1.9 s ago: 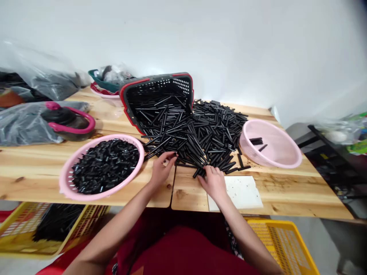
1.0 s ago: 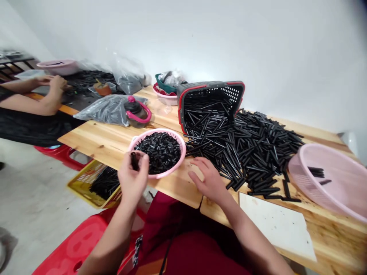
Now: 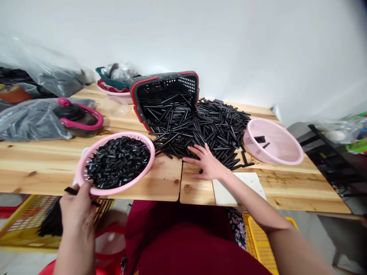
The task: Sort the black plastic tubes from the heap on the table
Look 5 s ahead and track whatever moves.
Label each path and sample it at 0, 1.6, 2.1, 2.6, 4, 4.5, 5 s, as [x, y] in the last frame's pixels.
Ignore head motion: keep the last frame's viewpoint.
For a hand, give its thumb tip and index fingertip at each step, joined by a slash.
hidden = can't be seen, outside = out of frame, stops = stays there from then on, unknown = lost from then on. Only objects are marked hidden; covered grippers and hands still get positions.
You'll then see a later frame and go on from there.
pink perforated basket of black tips: [116, 162] [118, 164] [118, 164] [118, 164] hidden [140, 155] [198, 140]
black plastic tube: [77, 195] [174, 206] [174, 207] [172, 210] hidden [100, 194] [171, 153]
left hand: [95, 183]/[91, 180] [186, 202]/[183, 205] [188, 199]/[181, 199] [187, 209]/[185, 208] unknown
right hand: [191, 176]/[184, 159] [283, 197]/[288, 196] [279, 198]/[288, 199] [283, 197]/[308, 210] [216, 157]/[215, 144] [145, 180]/[134, 154] [192, 144]/[192, 135]

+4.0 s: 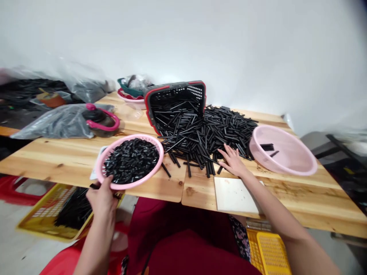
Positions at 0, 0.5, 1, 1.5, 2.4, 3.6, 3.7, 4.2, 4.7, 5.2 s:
pink perforated basket of black tips: hidden [148, 154] [201, 143] [211, 140] [198, 137] [125, 143] stops
black plastic tube: hidden [112, 186] [176, 153] [187, 147] [172, 150] [148, 170] [176, 166] [230, 165] [249, 192] [232, 177]
handful of small black tips: hidden hidden [201, 141] [237, 134] [239, 166] stops
right hand: [220, 161]/[220, 149] [151, 177]/[143, 153] [196, 147]/[196, 139] [231, 132]/[229, 130] [243, 162]/[236, 161] [244, 170]/[242, 167] [244, 170]/[242, 168] [242, 168]/[240, 168] [262, 174]/[260, 170] [245, 175]/[241, 172]

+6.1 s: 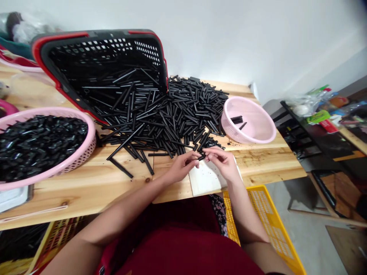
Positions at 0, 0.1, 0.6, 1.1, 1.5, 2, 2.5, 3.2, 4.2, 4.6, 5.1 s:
black plastic tube: [197, 159] [194, 157] [192, 155] [193, 153] [192, 152] [192, 153] [193, 154] [193, 154] [193, 160] [212, 150] [218, 151]
left hand: [201, 162]/[201, 158] [200, 160]/[199, 156] [198, 156]/[197, 153] [197, 155]/[196, 152] [197, 155]/[196, 152] [197, 156]/[196, 152] [197, 157]/[197, 153] [197, 157]/[197, 154] [197, 162]/[198, 161] [180, 145]/[179, 146] [195, 153]/[193, 150]
right hand: [210, 156]/[205, 150] [218, 148]/[215, 143] [212, 147]/[210, 145] [208, 152]/[209, 151] [209, 152]/[208, 150] [209, 152]/[208, 148] [200, 157]/[200, 154] [199, 155]/[200, 153] [201, 163]/[200, 157] [222, 153]/[224, 150] [230, 156]/[232, 153]

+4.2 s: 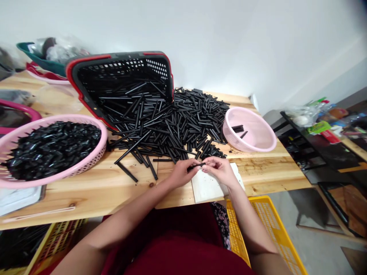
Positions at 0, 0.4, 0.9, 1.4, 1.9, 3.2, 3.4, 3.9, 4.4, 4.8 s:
black plastic tube: [196, 166] [214, 157] [221, 158] [221, 163] [218, 162] [203, 158] [202, 157] [199, 154] hidden hidden
short black tube cap: hidden hidden hidden [188, 148] [192, 153] [186, 152] [186, 151] [197, 168] hidden hidden
left hand: [200, 168]/[201, 167] [184, 151]/[182, 152] [198, 159]/[196, 157] [193, 148]/[189, 142] [197, 153]/[194, 151] [198, 157]/[196, 154] [197, 156]/[197, 154] [203, 157]/[200, 170] [193, 151]/[191, 159] [187, 150]/[186, 149]
right hand: [204, 168]/[203, 163] [224, 160]/[226, 157] [232, 163]/[233, 160] [233, 172]/[236, 167] [229, 170]/[232, 166] [206, 164]/[207, 160] [205, 163]/[205, 159] [203, 145]/[196, 149] unknown

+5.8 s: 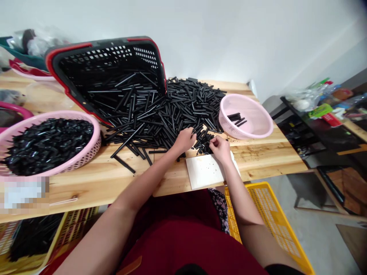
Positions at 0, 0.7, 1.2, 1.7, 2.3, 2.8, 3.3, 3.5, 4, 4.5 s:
black plastic tube: [193, 133] [186, 138] [192, 143] [193, 141] [192, 141] [189, 143] [191, 147] [191, 148] [195, 150] [198, 155]
left hand: [195, 135]/[195, 138] [187, 135]/[186, 135] [193, 143]/[189, 142] [193, 146]/[196, 138] [192, 146]/[195, 137] [191, 144]/[193, 140] [195, 149]/[194, 143] [196, 150]/[194, 145] [196, 153]/[196, 148] [199, 158]/[198, 155]
right hand: [211, 143]/[210, 143] [209, 141]/[210, 139] [206, 140]/[207, 137] [201, 139]/[203, 136] [197, 140]/[198, 139] [196, 141]/[197, 138] [199, 144]/[198, 142] [199, 149]/[196, 144] [200, 153]/[199, 147] [202, 157]/[201, 153]

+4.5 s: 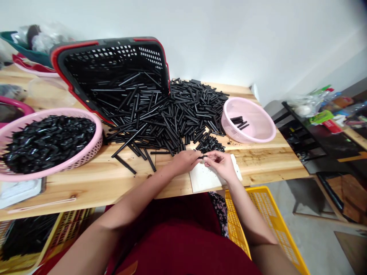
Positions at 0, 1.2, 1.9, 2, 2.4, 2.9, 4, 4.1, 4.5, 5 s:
black plastic tube: [201, 157] [223, 147] [209, 147] [209, 148] [203, 150] [203, 149] [204, 149] [203, 149] [187, 157] [204, 158]
short black tube cap: hidden [195, 142] [190, 145] [191, 145] [190, 148] [190, 148] [188, 148] [188, 148] [187, 144] [198, 154]
left hand: [201, 161]/[201, 157] [189, 145]/[191, 141] [188, 143]/[190, 145] [189, 144]/[190, 145] [192, 147]/[192, 148] [191, 146]/[191, 148] [191, 149]/[189, 147] [191, 148]/[189, 147] [191, 147]/[190, 150] [200, 167]/[192, 176]
right hand: [205, 160]/[204, 156] [234, 152]/[235, 147] [221, 152]/[221, 147] [221, 152]/[220, 146] [208, 155]/[208, 150] [207, 152]/[208, 147] [208, 153]/[208, 147] [208, 154]/[207, 148] [187, 167]/[194, 159] unknown

